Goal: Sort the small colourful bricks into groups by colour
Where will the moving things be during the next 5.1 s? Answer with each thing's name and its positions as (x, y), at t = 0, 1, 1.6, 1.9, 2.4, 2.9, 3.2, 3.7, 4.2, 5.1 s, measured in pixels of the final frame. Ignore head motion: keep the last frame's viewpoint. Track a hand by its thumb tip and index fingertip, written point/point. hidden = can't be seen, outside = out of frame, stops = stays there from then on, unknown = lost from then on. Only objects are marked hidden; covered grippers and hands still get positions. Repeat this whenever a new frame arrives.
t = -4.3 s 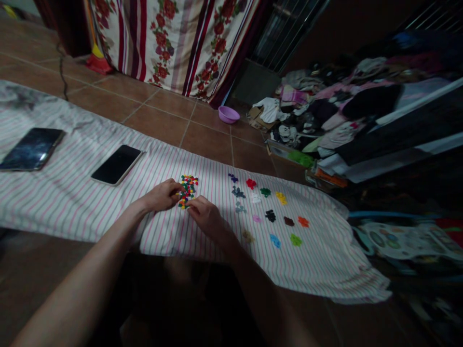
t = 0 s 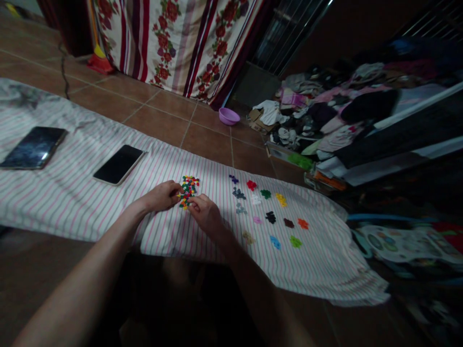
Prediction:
small green brick: hidden (203, 197) (246, 194) (269, 192) (270, 192) hidden hidden hidden hidden hidden
right hand: (191, 206)/(186, 204) (206, 202)/(202, 199) (249, 197)/(248, 193) (271, 194)/(269, 191) (273, 193)/(268, 191) (239, 192)/(233, 191) (200, 202)/(195, 201) (187, 204)/(184, 203) (191, 204)/(187, 206) (212, 198)/(214, 194)

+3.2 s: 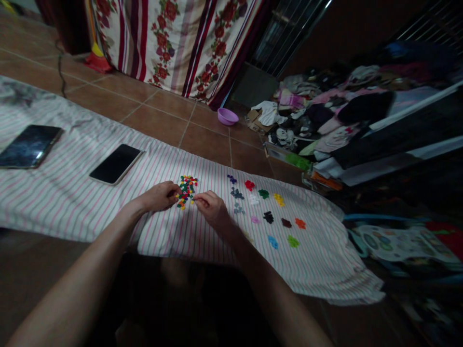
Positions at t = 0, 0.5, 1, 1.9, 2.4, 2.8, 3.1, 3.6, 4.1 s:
small green brick: hidden hidden hidden (211, 194) (255, 190) (270, 193) (266, 193) (268, 194) hidden
right hand: (198, 201)/(193, 201) (185, 204)/(182, 203) (189, 203)/(185, 205) (210, 198)/(212, 194) (254, 192)/(254, 190) (272, 195)/(270, 193) (267, 196)/(265, 193) (270, 198)/(266, 193) (246, 189)/(241, 186)

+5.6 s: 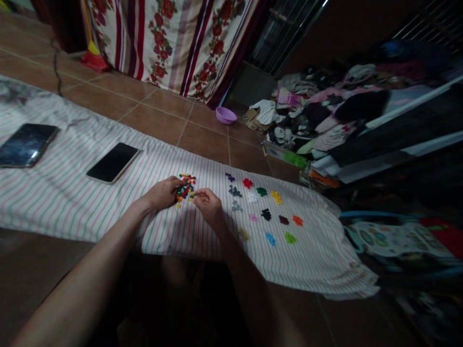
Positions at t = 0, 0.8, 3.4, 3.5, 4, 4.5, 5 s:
small dark brick: (195, 193) (241, 191) hidden hidden hidden hidden hidden
right hand: (195, 197)/(195, 194) (242, 193)/(240, 191) (185, 200)/(182, 196) (184, 199)/(181, 197) (185, 199)/(183, 199) (186, 198)/(184, 199) (211, 190)/(210, 188)

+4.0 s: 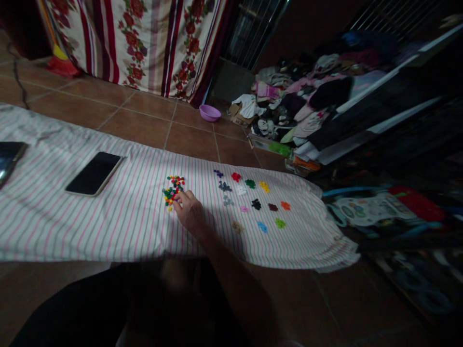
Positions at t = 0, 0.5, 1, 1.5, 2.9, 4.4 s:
small red brick: hidden hidden (200, 185) (229, 170) hidden hidden
right hand: (176, 201)/(174, 201) (177, 200)/(175, 201) (201, 189)/(199, 186) (229, 173)/(227, 170) (189, 187)/(176, 183) (172, 207)/(172, 208)

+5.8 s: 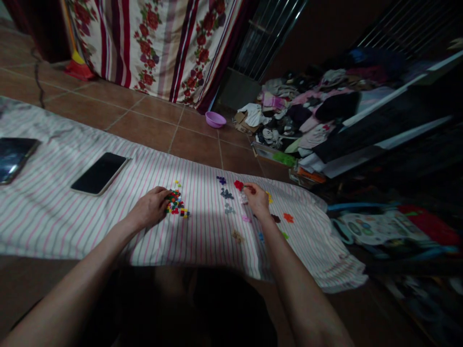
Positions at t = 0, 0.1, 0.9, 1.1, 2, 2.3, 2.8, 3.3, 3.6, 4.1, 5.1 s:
small green brick: (244, 186) (253, 187) (258, 189) hidden hidden hidden hidden hidden hidden hidden hidden
small green brick: hidden hidden hidden hidden hidden hidden hidden (181, 205) (198, 200) (246, 191) (254, 188)
right hand: (246, 189)/(243, 186) (255, 190)/(251, 187) (260, 190)/(256, 188) (257, 188)/(253, 185) (167, 212)/(164, 210) (168, 211)/(167, 212) (166, 211)/(164, 212) (187, 207)/(181, 207) (205, 203)/(197, 201) (249, 194)/(243, 190) (258, 190)/(251, 188)

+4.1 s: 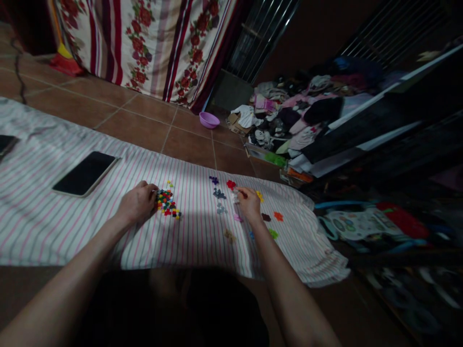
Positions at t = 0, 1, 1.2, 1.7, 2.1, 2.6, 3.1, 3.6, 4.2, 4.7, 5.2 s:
left hand: (154, 191)/(156, 191) (154, 190)/(155, 190) (153, 190)/(155, 190) (147, 192)/(153, 190) (152, 196)/(159, 192) (159, 198)/(168, 195) (156, 198)/(164, 193) (150, 197)/(160, 191) (153, 196)/(161, 194) (154, 196)/(165, 188) (169, 189)/(178, 187)
right hand: (240, 194)/(235, 189) (249, 189)/(243, 187) (250, 189)/(244, 188) (223, 183)/(220, 180) (182, 206)/(175, 203) (179, 207)/(174, 205) (175, 202)/(170, 201) (172, 201)/(165, 201) (169, 199)/(164, 199) (180, 195)/(177, 195) (188, 200)/(184, 197)

